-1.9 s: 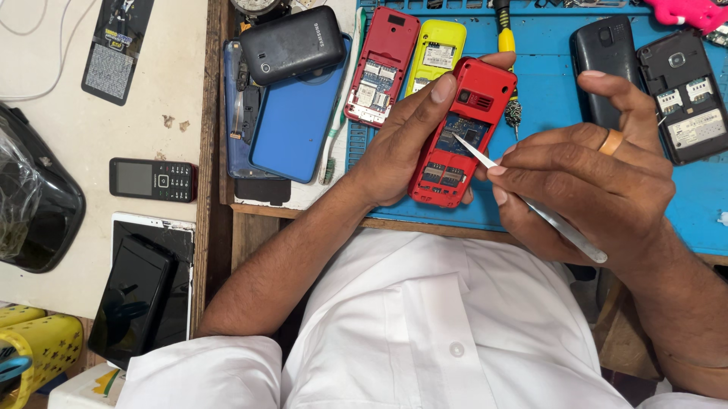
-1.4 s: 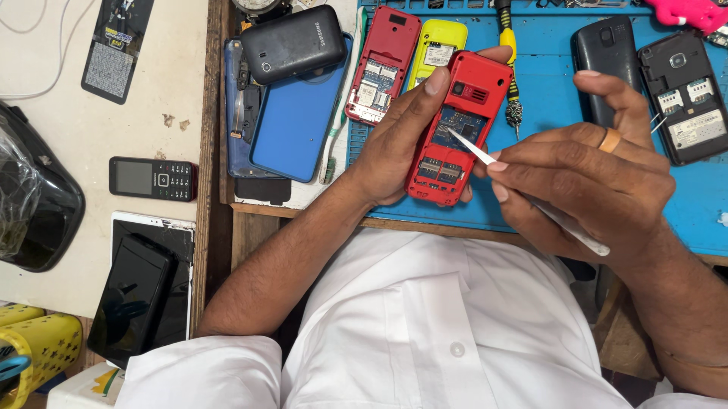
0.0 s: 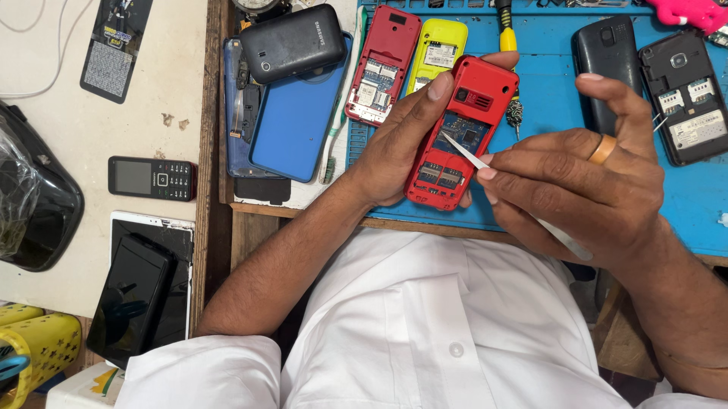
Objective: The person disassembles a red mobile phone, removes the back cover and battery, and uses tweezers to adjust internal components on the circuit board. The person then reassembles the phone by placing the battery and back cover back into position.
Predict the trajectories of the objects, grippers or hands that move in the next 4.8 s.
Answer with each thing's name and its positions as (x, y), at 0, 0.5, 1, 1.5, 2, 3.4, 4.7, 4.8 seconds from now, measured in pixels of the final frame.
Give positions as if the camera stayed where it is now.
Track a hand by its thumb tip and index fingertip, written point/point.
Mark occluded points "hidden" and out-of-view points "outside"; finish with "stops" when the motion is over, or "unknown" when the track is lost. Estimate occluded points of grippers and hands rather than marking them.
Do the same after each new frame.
red mobile phone with exposed circuit board: (462, 134) (458, 128) (454, 93) (460, 85) (447, 157) (493, 143) (483, 98) (487, 101)
silver metal tweezers: (516, 195) (524, 196) (561, 162) (648, 128) (559, 105) (573, 103) (559, 139) (563, 141)
left hand: (438, 79)/(500, 64) (429, 71)/(494, 55) (402, 57)/(451, 11) (398, 58)/(444, 9) (421, 121)/(468, 129) (480, 136)/(506, 121) (464, 122)/(486, 71) (465, 122)/(489, 73)
right hand: (491, 183)/(494, 187) (498, 180)/(504, 183) (530, 151)/(537, 142) (632, 135)/(585, 140) (514, 141)/(507, 116) (544, 126)/(534, 93) (534, 133)/(530, 119) (537, 135)/(533, 122)

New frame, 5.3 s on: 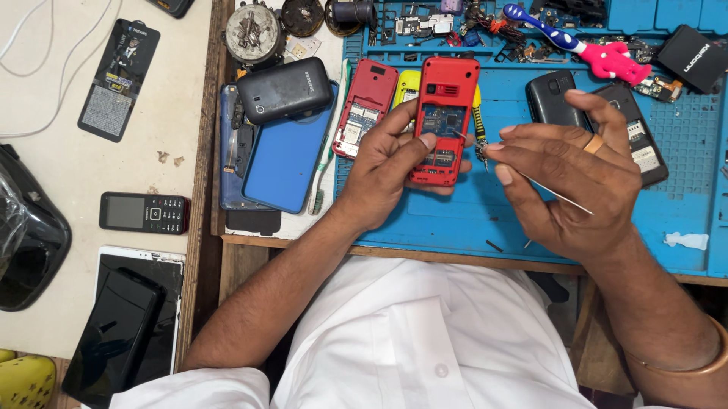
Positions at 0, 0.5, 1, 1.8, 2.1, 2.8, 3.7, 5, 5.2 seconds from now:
red mobile phone with exposed circuit board: (442, 122) (458, 137) (458, 145) (439, 111) (436, 109) (437, 111) (440, 114) (455, 128) (448, 121)
silver metal tweezers: (521, 172) (523, 168) (523, 178) (551, 174) (532, 177) (525, 177) (524, 188) (516, 175) (527, 176)
left hand: (427, 138)/(443, 101) (440, 151)/(453, 107) (443, 158)/(459, 120) (399, 112)/(436, 94) (398, 114)/(434, 87) (402, 113)/(438, 91) (404, 113)/(442, 95) (416, 126)/(448, 103) (412, 121)/(445, 97)
right hand: (496, 161)/(491, 157) (499, 162)/(498, 158) (502, 165)/(499, 171) (523, 156)/(516, 154) (506, 166)/(502, 163) (502, 163)/(496, 169) (496, 172)/(492, 184) (500, 165)/(487, 162) (507, 162)/(495, 161)

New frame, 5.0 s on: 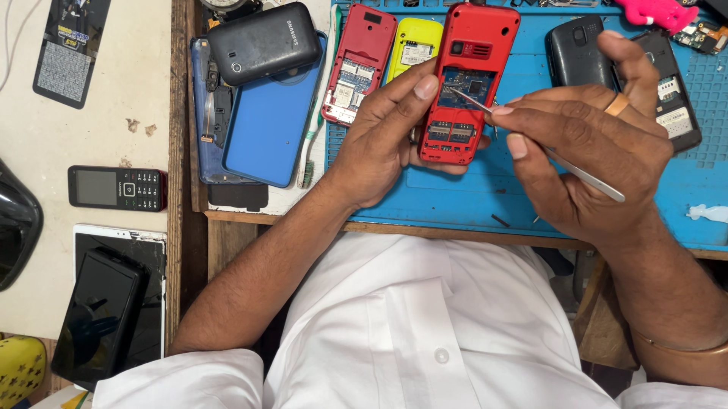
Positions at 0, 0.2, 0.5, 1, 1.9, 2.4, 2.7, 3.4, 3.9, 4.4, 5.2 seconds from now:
red mobile phone with exposed circuit board: (466, 87) (457, 78) (463, 86) (459, 92) (461, 106) (456, 98) (462, 105) stops
silver metal tweezers: (537, 144) (550, 145) (533, 149) (532, 150) (536, 149) (553, 155) (552, 150) (567, 123) (574, 118) (555, 139) (565, 118)
left hand: (420, 85)/(459, 56) (415, 79)/(455, 49) (420, 81)/(455, 53) (417, 78)/(463, 68) (423, 83)/(470, 92) (415, 76)/(462, 91) (425, 81)/(470, 95) (426, 83)/(473, 90) (425, 83)/(475, 80) (428, 85)/(473, 99) (424, 84)/(471, 78)
right hand: (518, 132)/(503, 128) (526, 128)/(512, 127) (504, 134)/(498, 132) (511, 138)/(496, 134) (510, 136)/(503, 139) (522, 138)/(516, 143) (525, 137)/(517, 136) (537, 115)/(524, 107) (548, 113)/(533, 105) (529, 130)/(520, 124) (535, 113)/(524, 104)

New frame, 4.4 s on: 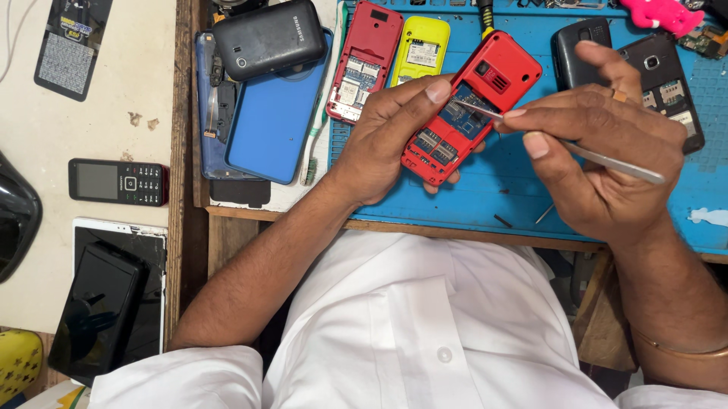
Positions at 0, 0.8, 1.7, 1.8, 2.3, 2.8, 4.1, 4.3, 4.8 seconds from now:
red mobile phone with exposed circuit board: (469, 110) (466, 106) (467, 99) (461, 99) (458, 87) (460, 98) (445, 86) (453, 74) (470, 81)
silver metal tweezers: (560, 141) (570, 120) (539, 149) (530, 151) (593, 130) (583, 141) (564, 148) (554, 138) (544, 142)
left hand: (433, 86)/(477, 100) (428, 84)/(476, 79) (425, 78)/(471, 96) (422, 78)/(467, 98) (432, 92)/(459, 53) (432, 104)/(461, 80) (419, 72)/(451, 66) (402, 67)/(451, 42) (421, 79)/(460, 40)
right hand: (534, 132)/(525, 126) (540, 114)/(529, 105) (506, 139)/(499, 135) (505, 137)/(498, 134) (557, 116)/(550, 110) (550, 128)/(545, 119) (533, 134)/(528, 127) (526, 132)/(524, 124) (513, 133)/(513, 129)

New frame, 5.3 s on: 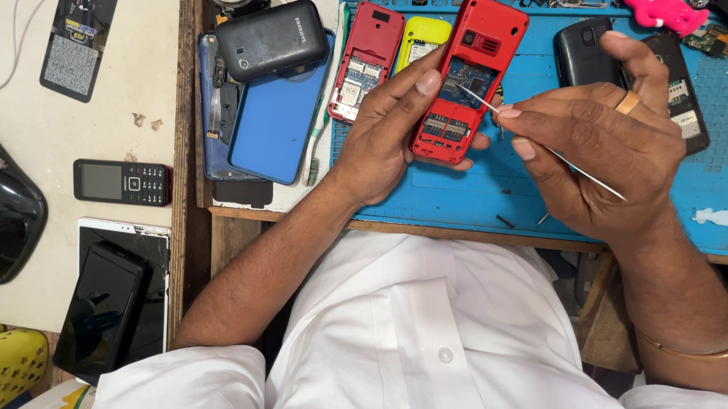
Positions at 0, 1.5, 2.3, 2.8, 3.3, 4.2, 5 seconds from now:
red mobile phone with exposed circuit board: (468, 83) (463, 81) (449, 81) (456, 82) (462, 85) (436, 64) (439, 61)
silver metal tweezers: (544, 143) (511, 146) (550, 144) (535, 140) (549, 143) (589, 117) (579, 129)
left hand: (424, 79)/(457, 44) (420, 72)/(459, 43) (403, 65)/(453, 47) (412, 64)/(463, 49) (423, 67)/(473, 54) (396, 66)/(428, 26) (396, 63)/(428, 20)
right hand: (515, 132)/(510, 132) (491, 149)/(479, 131) (518, 145)/(520, 129) (508, 140)/(506, 122) (517, 135)/(515, 115) (548, 109)/(553, 91) (538, 121)/(546, 110)

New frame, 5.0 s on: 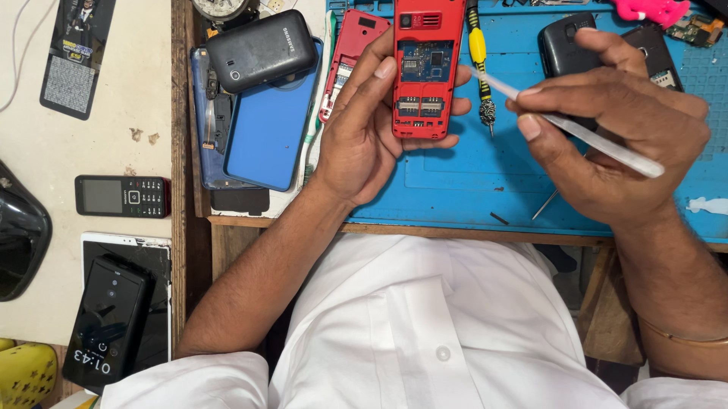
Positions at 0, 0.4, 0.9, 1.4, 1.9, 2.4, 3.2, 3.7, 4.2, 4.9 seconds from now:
red mobile phone with exposed circuit board: (427, 60) (431, 58) (450, 97) (467, 139) (477, 150) (480, 146) (481, 142) (430, 88) (427, 83) (427, 77)
silver metal tweezers: (568, 123) (569, 132) (630, 106) (608, 110) (591, 94) (589, 91) (575, 91) (614, 114) (539, 158) (509, 163)
left hand: (383, 64)/(414, 19) (387, 67)/(415, 17) (407, 83)/(448, 57) (459, 125)/(471, 127) (481, 143)/(496, 124) (488, 145)/(500, 118) (492, 148)/(497, 119) (391, 56)/(445, 54) (384, 55)/(434, 43) (389, 59)/(426, 33)
right hand: (527, 116)/(534, 105) (521, 123)/(532, 120) (582, 92)/(589, 78) (551, 96)/(559, 92) (532, 102)/(527, 89) (537, 100)/(530, 87) (532, 93)/(527, 80) (574, 101)/(569, 90) (492, 147)/(497, 138) (478, 150)/(480, 142)

